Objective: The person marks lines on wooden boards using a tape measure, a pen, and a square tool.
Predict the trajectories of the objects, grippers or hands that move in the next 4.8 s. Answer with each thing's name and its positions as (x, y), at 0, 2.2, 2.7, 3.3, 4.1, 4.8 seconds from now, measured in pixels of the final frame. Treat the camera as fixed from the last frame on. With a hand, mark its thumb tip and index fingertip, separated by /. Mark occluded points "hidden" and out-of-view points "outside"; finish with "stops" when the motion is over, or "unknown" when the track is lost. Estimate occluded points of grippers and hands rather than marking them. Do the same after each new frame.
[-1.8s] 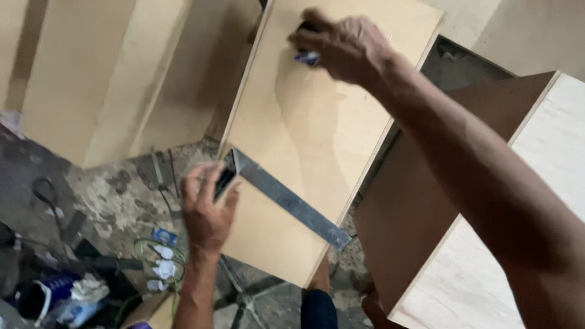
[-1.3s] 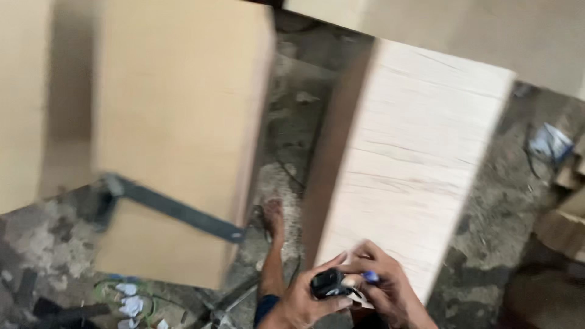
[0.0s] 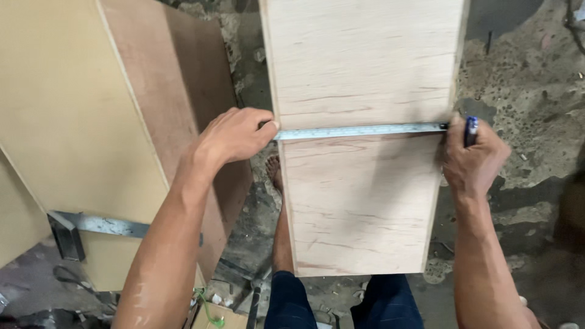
black tape measure: (352, 131) hidden (362, 153) (361, 124) (339, 123) (353, 124)
blue pen: (471, 131) hidden hidden (455, 113) (454, 121) (455, 120)
left hand: (271, 130)/(254, 142) (333, 184)/(329, 178) (297, 140)/(295, 136) (288, 122)/(273, 137) (290, 102)/(254, 136) (298, 119)/(262, 135)

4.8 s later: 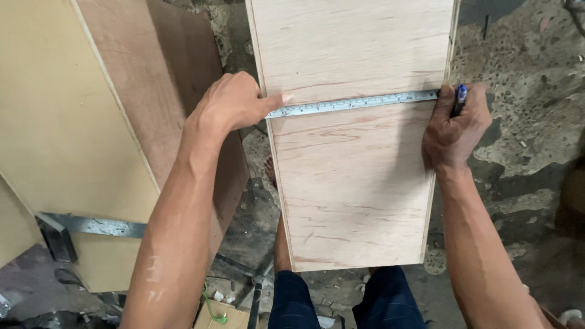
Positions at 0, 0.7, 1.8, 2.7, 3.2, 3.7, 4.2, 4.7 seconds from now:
left hand: (288, 103)/(250, 122) (292, 114)/(253, 109) (291, 117)/(262, 98) (291, 117)/(266, 101) (292, 116)/(262, 106) (295, 115)/(263, 103) (292, 116)/(261, 102) (295, 117)/(255, 106)

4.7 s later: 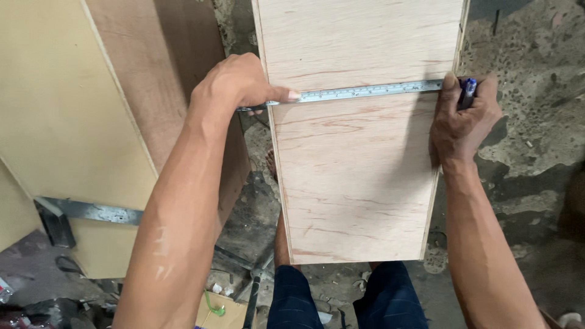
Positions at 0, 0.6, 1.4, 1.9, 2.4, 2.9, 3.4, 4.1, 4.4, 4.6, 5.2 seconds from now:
black tape measure: (356, 91) (356, 91) (358, 91) (351, 94) (336, 96) (334, 97) (332, 97) stops
blue pen: (467, 93) (468, 93) (544, 133) (476, 88) (422, 71) (420, 89) (417, 80) (411, 84) stops
left hand: (299, 104)/(258, 93) (296, 104)/(265, 90) (298, 102)/(262, 87) (299, 103)/(266, 87) (294, 100)/(258, 114) (294, 101)/(249, 119) stops
right hand: (453, 83)/(465, 96) (457, 82)/(459, 91) (580, 119)/(571, 100) (441, 97)/(429, 86) (369, 91)/(374, 81) (366, 91)/(374, 95) (366, 95)/(372, 88) (358, 91)/(372, 94) stops

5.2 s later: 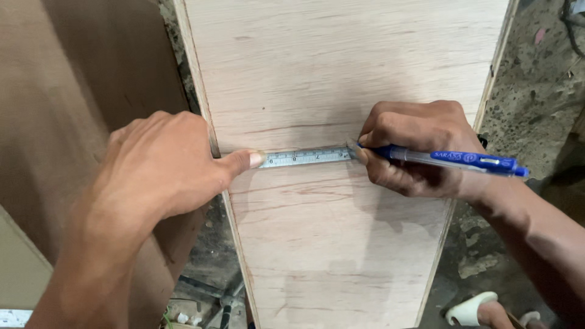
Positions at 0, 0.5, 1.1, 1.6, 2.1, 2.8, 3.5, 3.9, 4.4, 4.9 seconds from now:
black tape measure: (313, 156) (313, 156) (312, 157) (346, 150) (354, 171) (321, 201) (316, 203) stops
blue pen: (443, 159) (444, 158) (444, 160) outside (497, 207) (449, 227) (430, 223) (429, 225) (428, 224) (429, 218)
left hand: (255, 162)/(191, 194) (254, 161)/(190, 190) (255, 161)/(192, 193) (263, 160)/(190, 182) (261, 186)/(216, 210) (269, 206)/(207, 225) (266, 208)/(201, 227) (265, 209)/(207, 226) (266, 209)/(202, 230) (264, 207)/(206, 219)
right hand: (357, 158)/(379, 161) (358, 157)/(377, 158) (357, 154)/(376, 159) outside (487, 154)/(490, 172) (387, 225)/(392, 204) (361, 208)/(374, 214) stops

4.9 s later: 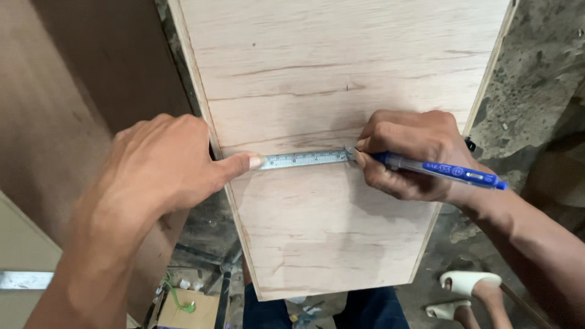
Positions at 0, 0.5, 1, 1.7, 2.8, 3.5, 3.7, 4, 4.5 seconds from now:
black tape measure: (311, 158) (311, 162) (316, 162) (343, 152) outside (309, 127) (310, 119) (316, 116) (325, 136)
blue pen: (430, 168) (431, 170) (457, 151) (497, 182) outside outside outside hidden (283, 103)
left hand: (256, 165)/(195, 179) (254, 166)/(197, 186) (255, 166)/(194, 187) (258, 173)/(209, 157) (337, 158)/(350, 159) (320, 243)/(336, 276) (325, 235)/(337, 271) (326, 238)/(339, 264) (329, 235)/(337, 249)
right hand: (358, 163)/(373, 167) (358, 159)/(373, 164) (373, 148)/(384, 155) (475, 140)/(478, 148) outside outside outside outside (306, 165)/(296, 160)

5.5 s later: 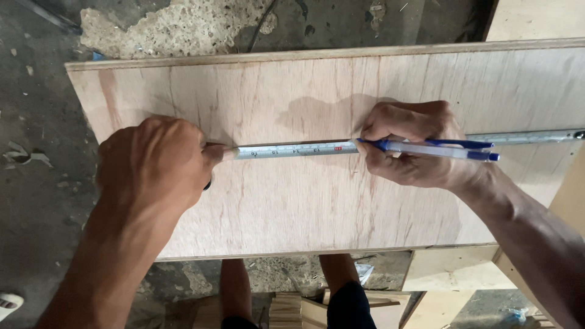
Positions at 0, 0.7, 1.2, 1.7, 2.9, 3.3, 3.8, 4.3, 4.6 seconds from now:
black tape measure: (324, 148) (344, 168) (341, 173) (326, 175) (327, 177) (328, 177) (338, 174) (375, 169) (376, 163)
blue pen: (428, 149) (462, 175) (452, 178) (428, 189) (420, 189) (421, 186) (462, 150) (574, 213) (562, 193)
left hand: (215, 163)/(192, 180) (231, 172)/(213, 177) (236, 183)/(207, 192) (220, 190)/(205, 195) (228, 189)/(207, 198) (223, 190)/(207, 194) (226, 184)/(198, 197) (230, 183)/(199, 201) (231, 181)/(208, 192)
right hand: (360, 141)/(376, 147) (391, 162)/(400, 160) (388, 167)/(394, 159) (367, 174)/(379, 181) (354, 175)/(369, 179) (358, 175)/(372, 181) (402, 167)/(402, 169) (579, 168)/(584, 171) outside/(580, 160)

